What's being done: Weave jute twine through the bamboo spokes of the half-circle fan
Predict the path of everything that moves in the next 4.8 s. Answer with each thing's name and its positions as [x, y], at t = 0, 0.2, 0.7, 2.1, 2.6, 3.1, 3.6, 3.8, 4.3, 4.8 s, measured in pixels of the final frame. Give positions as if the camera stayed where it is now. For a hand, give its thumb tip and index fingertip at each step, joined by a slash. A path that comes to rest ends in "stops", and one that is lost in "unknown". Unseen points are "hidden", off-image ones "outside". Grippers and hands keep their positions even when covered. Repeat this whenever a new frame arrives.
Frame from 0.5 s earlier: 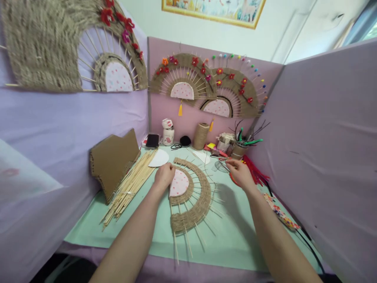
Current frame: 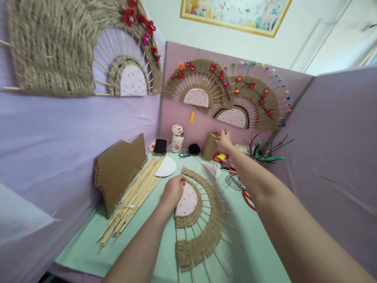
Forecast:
spool of jute twine: [210, 146] [210, 147] [221, 142] [217, 202] [209, 181] [193, 172] [203, 174] [212, 182] [213, 202] [180, 167]
half-woven jute and bamboo fan: [200, 214] [199, 211] [197, 215] [213, 258] stops
left hand: [182, 182]/[187, 181] [183, 179]/[188, 179] [185, 180]/[189, 177] [194, 178]/[199, 178] [185, 171]/[188, 170] [170, 164]/[171, 161] [178, 167]/[180, 164] [187, 170]/[191, 167] [193, 175]/[195, 174] [155, 159]/[157, 156]
right hand: [216, 141]/[219, 131] [211, 143]/[216, 134] [225, 145]/[233, 140] [233, 196]/[232, 197] [263, 194]/[263, 206] [265, 189]/[265, 188] [232, 198]/[213, 186] [204, 208]/[207, 184] [250, 188]/[251, 182] [289, 196]/[293, 196]

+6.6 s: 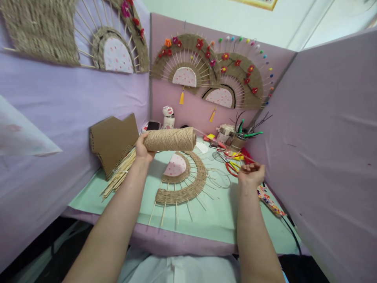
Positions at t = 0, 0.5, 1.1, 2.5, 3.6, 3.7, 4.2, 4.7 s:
spool of jute twine: [170, 140] [168, 138] [192, 160] [190, 172] [174, 150] [174, 147] [186, 162] [186, 165]
left hand: [149, 133]/[152, 133] [148, 133]/[150, 131] [169, 140]/[175, 140] [174, 144]/[181, 145] [154, 134]/[157, 134] [153, 134]/[155, 134] [168, 141]/[173, 140] [171, 143]/[177, 143]
right hand: [265, 161]/[256, 166] [284, 175]/[273, 173] [190, 178]/[190, 163] [216, 156]/[207, 152] [275, 170]/[272, 177] [271, 168]/[268, 173] [216, 160]/[209, 152] [205, 165]/[200, 162]

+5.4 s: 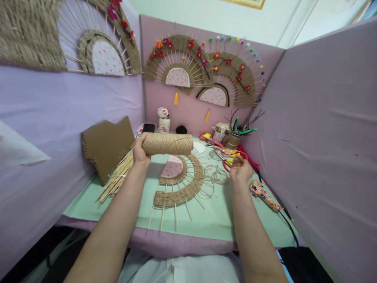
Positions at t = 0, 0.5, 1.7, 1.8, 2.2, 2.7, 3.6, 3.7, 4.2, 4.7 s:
spool of jute twine: [167, 144] [166, 141] [193, 172] [193, 172] [187, 161] [167, 142] [181, 162] [182, 165] [181, 160] [182, 159]
left hand: [144, 136]/[146, 135] [142, 136]/[145, 135] [175, 149]/[179, 148] [174, 149]/[179, 149] [164, 145]/[168, 145] [146, 140]/[149, 140] [162, 145]/[169, 141] [165, 147]/[172, 143] [166, 146]/[170, 150] [164, 145]/[168, 142]
right hand: [245, 156]/[244, 159] [221, 156]/[223, 154] [213, 158]/[210, 164] [212, 158]/[210, 165] [223, 154]/[222, 162] [239, 152]/[240, 159] [206, 157]/[200, 153] [202, 159]/[193, 159] [211, 156]/[210, 149] [203, 157]/[202, 160]

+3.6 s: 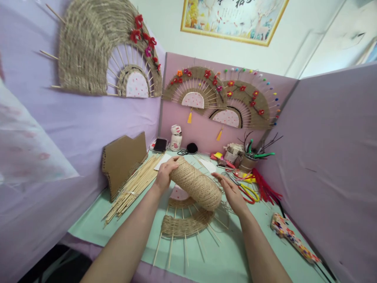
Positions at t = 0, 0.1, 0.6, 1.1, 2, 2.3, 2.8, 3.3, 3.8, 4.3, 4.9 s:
spool of jute twine: [196, 184] [197, 187] [196, 182] [196, 181] [179, 162] [176, 158] [193, 187] [199, 200] [190, 170] [192, 180] [172, 153]
left hand: [178, 164]/[184, 160] [181, 166]/[187, 162] [181, 165]/[184, 169] [179, 164]/[183, 161] [156, 154]/[157, 153] [152, 154]/[155, 152] [170, 158]/[181, 158] [180, 166]/[193, 166] [169, 158]/[169, 158] [173, 160]/[175, 159] [149, 155]/[153, 155]
right hand: [222, 180]/[214, 175] [219, 183]/[208, 181] [228, 180]/[227, 173] [219, 181]/[219, 184] [293, 196]/[290, 193] [243, 178]/[243, 180] [230, 180]/[228, 181] unknown

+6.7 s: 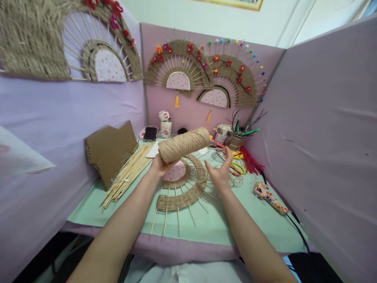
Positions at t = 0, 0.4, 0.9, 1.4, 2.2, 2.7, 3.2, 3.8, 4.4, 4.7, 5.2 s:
spool of jute twine: [184, 145] [192, 151] [190, 159] [187, 161] [173, 141] [175, 141] [195, 153] [201, 151] [192, 145] [189, 145] [191, 149]
left hand: [167, 148]/[171, 145] [171, 149]/[176, 147] [171, 153]/[175, 153] [169, 153]/[172, 150] [159, 147]/[163, 143] [161, 148]/[164, 143] [175, 153]/[179, 152] [180, 155]/[184, 155] [179, 154]/[177, 146] [176, 152]/[175, 144] [170, 150]/[174, 149]
right hand: [207, 161]/[226, 147] [207, 159]/[209, 154] [240, 152]/[235, 154] [261, 159]/[260, 153] [275, 163]/[280, 157] [224, 156]/[226, 160] [194, 170]/[192, 172] [190, 175]/[192, 160] [190, 176]/[187, 163] [189, 178]/[186, 181] [250, 152]/[247, 158]

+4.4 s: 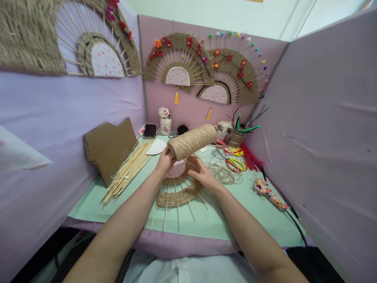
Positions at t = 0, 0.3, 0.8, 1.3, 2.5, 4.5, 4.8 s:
spool of jute twine: [192, 141] [189, 141] [191, 146] [165, 133] [200, 116] [198, 125] [198, 125]
half-woven jute and bamboo fan: [181, 186] [181, 186] [181, 186] [181, 186] [181, 186] [186, 177] [184, 178]
left hand: [179, 150]/[177, 143] [176, 149]/[175, 141] [170, 147]/[174, 146] [153, 140]/[152, 137] [170, 148]/[171, 146] [176, 166]/[170, 152] [177, 165]/[171, 153]
right hand: [190, 172]/[186, 160] [189, 175]/[186, 178] [250, 149]/[247, 155] [262, 155]/[271, 156] [194, 126]/[206, 119] unknown

